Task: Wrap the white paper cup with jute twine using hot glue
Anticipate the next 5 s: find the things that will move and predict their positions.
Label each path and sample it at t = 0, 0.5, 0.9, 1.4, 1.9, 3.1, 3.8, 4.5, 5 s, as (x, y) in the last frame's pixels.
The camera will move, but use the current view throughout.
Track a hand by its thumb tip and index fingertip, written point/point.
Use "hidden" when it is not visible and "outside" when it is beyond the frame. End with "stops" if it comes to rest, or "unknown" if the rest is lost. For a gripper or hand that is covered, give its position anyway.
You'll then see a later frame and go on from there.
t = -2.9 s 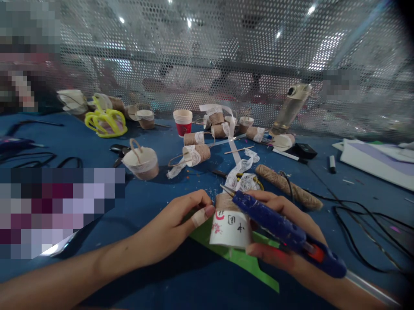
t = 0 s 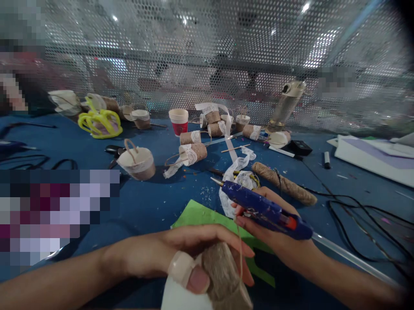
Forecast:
white paper cup partly wrapped in twine: (206, 284) (197, 220) (197, 213) (196, 212) (197, 210) stops
blue hot glue gun: (267, 210) (297, 206) (283, 239) (287, 240) (285, 241) hidden hidden (284, 242) (286, 241)
left hand: (208, 296)/(250, 253) (192, 200)/(197, 162) (191, 194)/(193, 164) (190, 190)/(199, 166) (190, 195)/(194, 164) (194, 196)/(195, 166) (191, 190)/(203, 173) (182, 183)/(201, 172) (189, 183)/(202, 172)
right hand: (238, 218)/(244, 213) (257, 203)/(263, 204) (255, 233)/(271, 237) (261, 232)/(276, 235) (260, 226)/(275, 236) unknown

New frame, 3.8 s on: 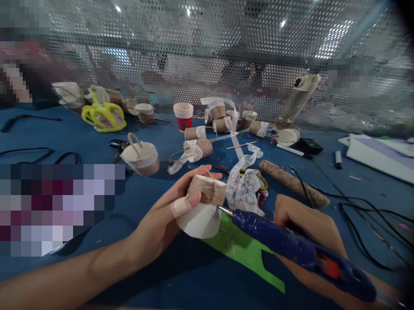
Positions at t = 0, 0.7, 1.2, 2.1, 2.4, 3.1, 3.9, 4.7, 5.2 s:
white paper cup partly wrapped in twine: (201, 208) (199, 207) (202, 207) (201, 207) (203, 206) (208, 213) (217, 225) (218, 215) (222, 219)
blue hot glue gun: hidden (298, 247) (300, 247) (298, 247) (299, 248) (310, 223) (294, 212) (291, 209) (287, 204)
left hand: (198, 189)/(211, 170) (189, 180)/(208, 169) (196, 180)/(208, 169) (194, 183)/(206, 168) (197, 187)/(207, 168) (208, 194)/(213, 181) (222, 204)/(224, 195) (215, 196)/(217, 187) (215, 201)/(217, 189)

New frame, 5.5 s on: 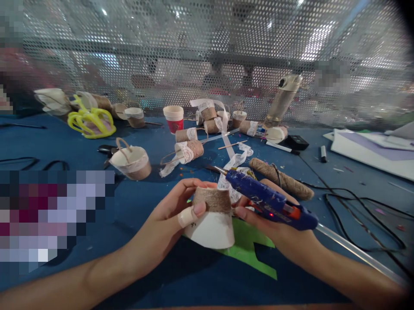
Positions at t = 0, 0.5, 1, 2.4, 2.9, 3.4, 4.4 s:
white paper cup partly wrapped in twine: (212, 219) (215, 222) (215, 226) hidden outside (197, 223) (199, 216)
blue hot glue gun: (270, 199) (267, 201) (262, 210) (260, 172) (329, 76) (299, 173) (289, 235)
jute twine spool: (281, 178) (281, 178) (281, 178) (281, 178) (243, 180) (247, 194) (247, 194)
left hand: (204, 201)/(206, 190) (207, 206)/(209, 195) (208, 206)/(218, 203) (93, 282)/(186, 255) (150, 303)/(218, 208) (181, 200)/(201, 170) (189, 194)/(205, 183)
right hand: (237, 211)/(246, 207) (238, 211)/(244, 204) (236, 218)/(244, 210) (242, 178)/(246, 175) (248, 116)/(260, 126) (268, 178)/(273, 188) (261, 228)/(282, 234)

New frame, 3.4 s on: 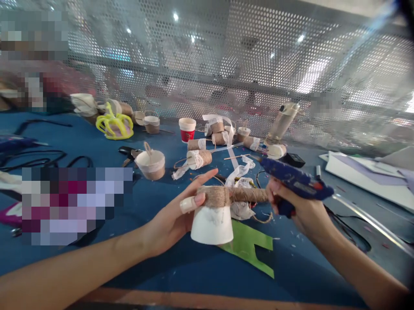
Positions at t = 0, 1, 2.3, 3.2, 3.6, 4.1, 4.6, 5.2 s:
blue hot glue gun: (294, 183) (286, 234) (288, 244) (289, 245) (291, 250) (291, 247) (294, 251) (294, 249)
left hand: (202, 194)/(216, 174) (205, 192)/(217, 185) (203, 188)/(218, 182) (203, 186)/(222, 188) (203, 189)/(221, 189) (199, 187)/(219, 185) stops
right hand: (270, 185)/(274, 194) (262, 227)/(280, 233) (263, 227)/(280, 237) (264, 232)/(281, 239) (263, 234)/(282, 243) (264, 233)/(281, 241) (262, 234)/(283, 244) (265, 234)/(283, 244)

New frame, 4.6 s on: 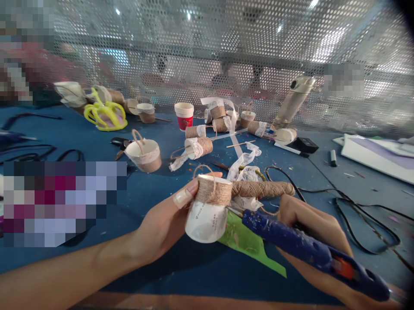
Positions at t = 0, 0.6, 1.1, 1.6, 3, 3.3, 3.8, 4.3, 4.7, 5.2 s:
white paper cup partly wrapped in twine: (209, 208) (208, 208) (213, 207) (211, 213) (214, 208) (220, 212) (224, 217) (220, 219) (218, 212) (223, 214)
blue hot glue gun: (312, 251) (313, 249) (311, 255) (328, 226) (295, 196) (289, 194) (289, 194) (281, 194) (282, 199) (284, 200)
left hand: (199, 180)/(222, 178) (196, 180)/(222, 177) (204, 185)/(218, 177) (212, 187)/(222, 186) (208, 180)/(216, 176) (208, 185)/(219, 174) (210, 192)/(221, 179) (216, 201)/(221, 189) (214, 193)/(219, 179) (217, 197)/(225, 183)
right hand: (271, 229)/(298, 243) (276, 230)/(299, 243) (270, 229)/(297, 243) (278, 211)/(296, 224) (254, 206)/(260, 209) (252, 206)/(257, 212) (251, 203)/(259, 211) (246, 204)/(253, 205) (246, 206)/(257, 211) (247, 208)/(259, 209)

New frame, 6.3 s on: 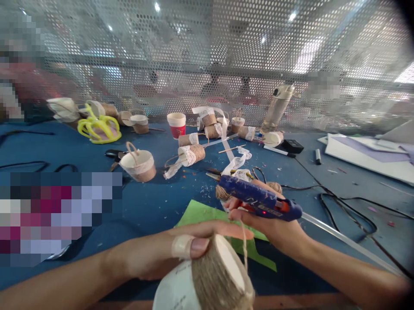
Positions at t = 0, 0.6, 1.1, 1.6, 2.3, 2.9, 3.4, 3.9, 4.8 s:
white paper cup partly wrapped in twine: (204, 280) (193, 209) (193, 210) (194, 212) (195, 210) (195, 206) stops
blue hot glue gun: (259, 198) (294, 229) (286, 231) (288, 233) (287, 235) (284, 233) (282, 232) (284, 240) (284, 235)
left hand: (213, 243)/(251, 242) (183, 178)/(207, 173) (183, 181)/(204, 169) (182, 182)/(203, 170) (185, 183)/(203, 175) (182, 181)/(200, 174) (183, 183)/(201, 176) stops
right hand: (229, 213)/(236, 207) (256, 218)/(270, 226) (251, 228)/(271, 233) (257, 225)/(274, 232) (258, 224)/(277, 233) (256, 224)/(275, 231) (254, 223)/(272, 230) (253, 224)/(274, 232) (256, 227)/(272, 233)

